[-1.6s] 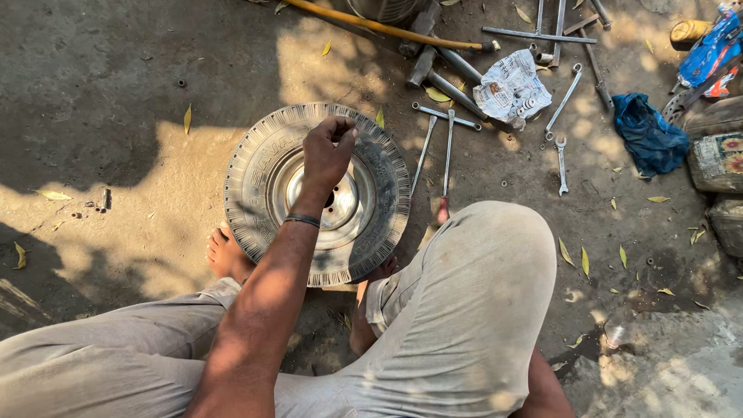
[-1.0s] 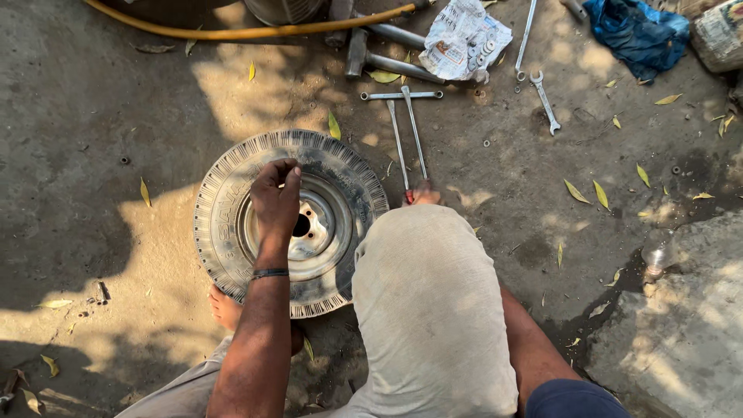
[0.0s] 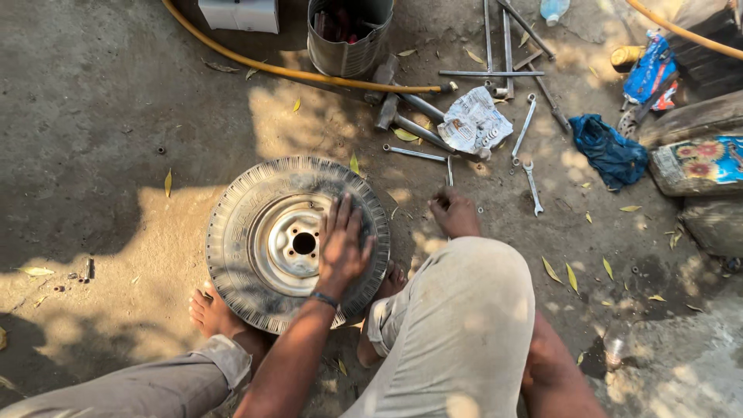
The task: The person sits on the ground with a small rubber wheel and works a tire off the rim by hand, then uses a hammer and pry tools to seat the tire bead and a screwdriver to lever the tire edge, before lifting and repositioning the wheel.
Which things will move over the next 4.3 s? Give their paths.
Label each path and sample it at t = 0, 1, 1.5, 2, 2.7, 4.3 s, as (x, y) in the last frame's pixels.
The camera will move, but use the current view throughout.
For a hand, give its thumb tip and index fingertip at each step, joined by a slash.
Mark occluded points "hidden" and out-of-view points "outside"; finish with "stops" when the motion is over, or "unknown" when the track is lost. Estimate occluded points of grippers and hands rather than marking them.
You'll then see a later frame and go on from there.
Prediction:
small rubber wheel with silver rim: (298, 244) (301, 240) (300, 244) (301, 244) (303, 241) (309, 217)
metal-handled sledge hammer: (406, 123) (406, 123) (406, 123) (406, 123) (406, 123) (411, 189)
T-handle socket wrench: (489, 60) (503, 108) (555, 208) (542, 224) stops
dull red-handled screwdriver: (449, 172) (391, 211) stops
crumpled newspaper sheet: (475, 122) (476, 158) (481, 148) stops
left hand: (373, 236)/(358, 205) (379, 260)/(360, 220) (348, 244)/(337, 210) (341, 272)/(329, 229) (335, 273)/(317, 242) (337, 287)/(323, 259)
right hand: (430, 202)/(436, 197) (508, 125)/(510, 124) (554, 207)/(566, 207) (517, 236)/(530, 231) (440, 288)/(448, 281) (380, 211)/(393, 220)

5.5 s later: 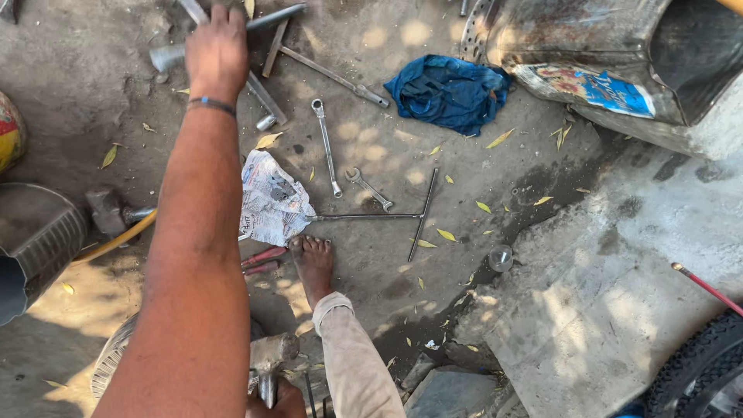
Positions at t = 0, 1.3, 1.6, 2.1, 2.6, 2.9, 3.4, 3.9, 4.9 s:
metal-handled sledge hammer: (268, 366) outside outside outside outside outside outside outside outside
steel chisel bar: (230, 35) outside outside outside outside outside (179, 373) (197, 389) outside
left hand: (246, 19)/(242, 0) outside outside outside outside outside (215, 363)/(202, 369) (218, 388)/(209, 386) (235, 412)/(233, 406)
right hand: (245, 358)/(256, 359) outside outside outside outside outside outside outside outside

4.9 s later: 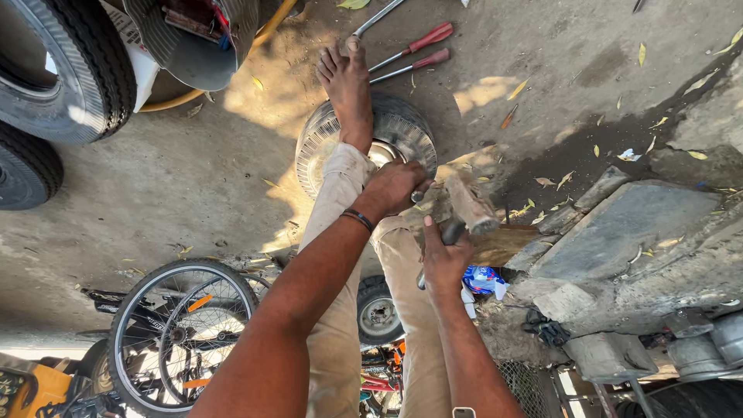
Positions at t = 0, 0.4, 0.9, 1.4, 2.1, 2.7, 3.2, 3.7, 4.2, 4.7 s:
metal-handled sledge hammer: (457, 223) (435, 227) (428, 233) (473, 232) (474, 207) (555, 277) (465, 238) (504, 252) (534, 260) (630, 309)
steel chisel bar: (417, 193) (425, 189) (420, 189) (421, 191) (374, 136) (406, 172) (414, 190) (421, 186) (430, 200) (426, 193)
left hand: (428, 185)/(423, 183) (435, 184)/(427, 180) (421, 195)/(423, 183) (430, 208)/(428, 198) (402, 124)/(386, 140) (415, 163)/(405, 163) (427, 180)/(413, 179) (445, 197)/(428, 194) (444, 198)/(425, 194) (439, 185)/(427, 184)
right hand: (429, 225)/(435, 240) (404, 226)/(410, 244) (402, 226)/(407, 242) (444, 219)/(440, 241) (441, 197)/(442, 217) (478, 246)/(479, 251) (425, 232)/(431, 247) (464, 230)/(466, 250) (489, 236)/(486, 251) (569, 277)/(548, 291)

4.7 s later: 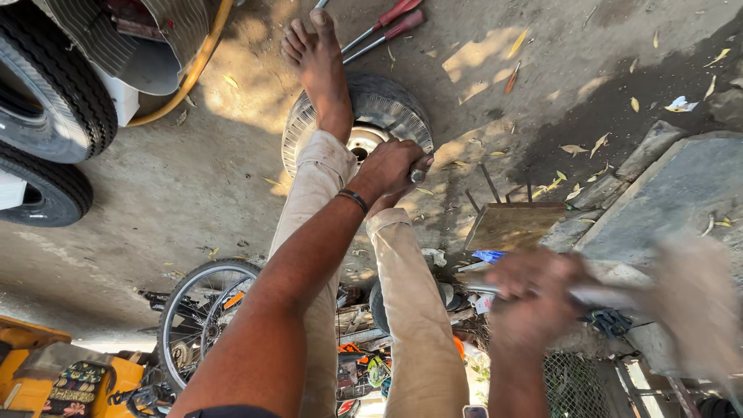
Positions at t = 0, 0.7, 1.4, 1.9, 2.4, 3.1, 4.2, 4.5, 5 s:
small rubber wheel with silver rim: (360, 137) (360, 137) (360, 137) (360, 137) (360, 138) (364, 132) (380, 147) stops
metal-handled sledge hammer: (639, 300) (457, 257) (433, 227) (395, 242) (426, 261) (447, 262) (413, 276) (381, 329) (386, 265)
steel chisel bar: (416, 174) (392, 161) (379, 212) (393, 219) (416, 239) (436, 248) (404, 260) (365, 310) (365, 239)
left hand: (428, 165)/(416, 165) (409, 154)/(401, 154) (413, 225)/(398, 244) (353, 212)/(347, 210) (352, 200)/(344, 195) (371, 127)/(371, 125) (316, 230)/(313, 221) (318, 277)/(316, 269) (378, 229)/(373, 235)
right hand: (558, 262)/(536, 280) (418, 244)/(421, 264) (410, 224)/(402, 227) (390, 230)/(373, 237) (410, 268)/(401, 273) (432, 265)/(431, 273) (397, 268)/(398, 274) (372, 337)/(368, 337) (372, 275)/(372, 273)

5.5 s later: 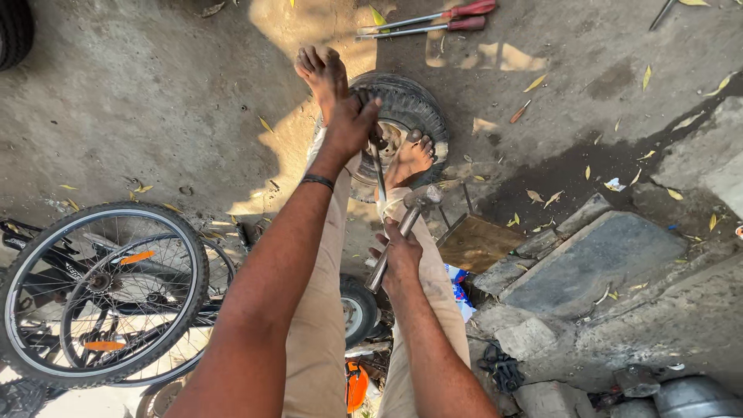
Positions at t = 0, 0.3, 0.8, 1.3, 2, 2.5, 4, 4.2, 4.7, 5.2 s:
metal-handled sledge hammer: (406, 221) (396, 213) (400, 175) (392, 132) (429, 131) (383, 145) (402, 165) (458, 168) (474, 158) (440, 172)
steel chisel bar: (376, 157) (332, 99) (338, 135) (382, 115) (346, 122) (365, 117) (401, 132) (398, 136) (423, 153) (418, 141)
left hand: (385, 96)/(376, 112) (347, 91)/(348, 100) (357, 116)/(347, 116) (391, 114)/(386, 111) (358, 101)/(359, 117) (374, 107)/(370, 112) (402, 127)/(397, 125) (404, 142)/(399, 131) (436, 138)/(426, 147) (429, 127)/(420, 138)
right hand: (389, 218)/(389, 219) (372, 221)/(372, 227) (371, 192)/(377, 203) (366, 162)/(375, 169) (400, 161)/(409, 172) (373, 177)/(385, 175) (382, 172)/(390, 178) (417, 185)/(425, 201) (426, 175)/(433, 191) (405, 189)/(415, 210)

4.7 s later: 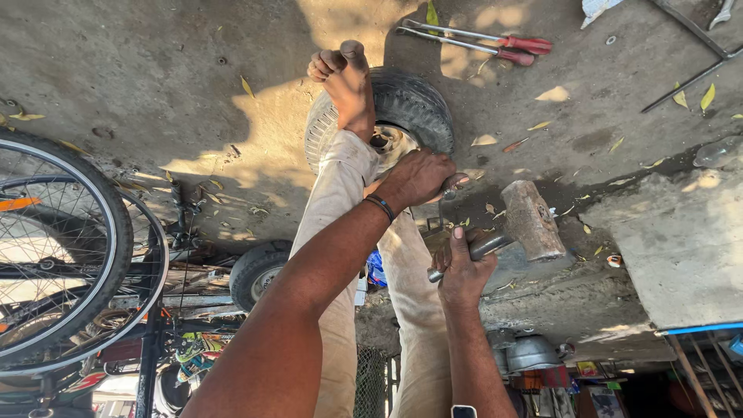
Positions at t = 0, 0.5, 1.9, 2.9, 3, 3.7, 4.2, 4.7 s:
metal-handled sledge hammer: (511, 232) (465, 223) (474, 214) (455, 215) (459, 206) (428, 212) (436, 176) (376, 171)
steel chisel bar: (443, 189) (439, 172) (382, 157) (306, 169) (261, 156) (364, 141) (365, 147) (349, 141)
left hand: (465, 182)/(445, 180) (456, 164)/(440, 167) (400, 151)/(387, 152) (330, 130)/(344, 152) (268, 129)/(296, 151) (367, 136)/(366, 129) (367, 148)/(362, 143) (360, 137)/(360, 135)
right hand: (458, 231)/(460, 247) (425, 231)/(430, 254) (424, 220)/(429, 235) (417, 225)/(421, 241) (420, 215)/(425, 231) (373, 201)/(392, 207) (384, 184)/(396, 196) (383, 206)/(388, 202)

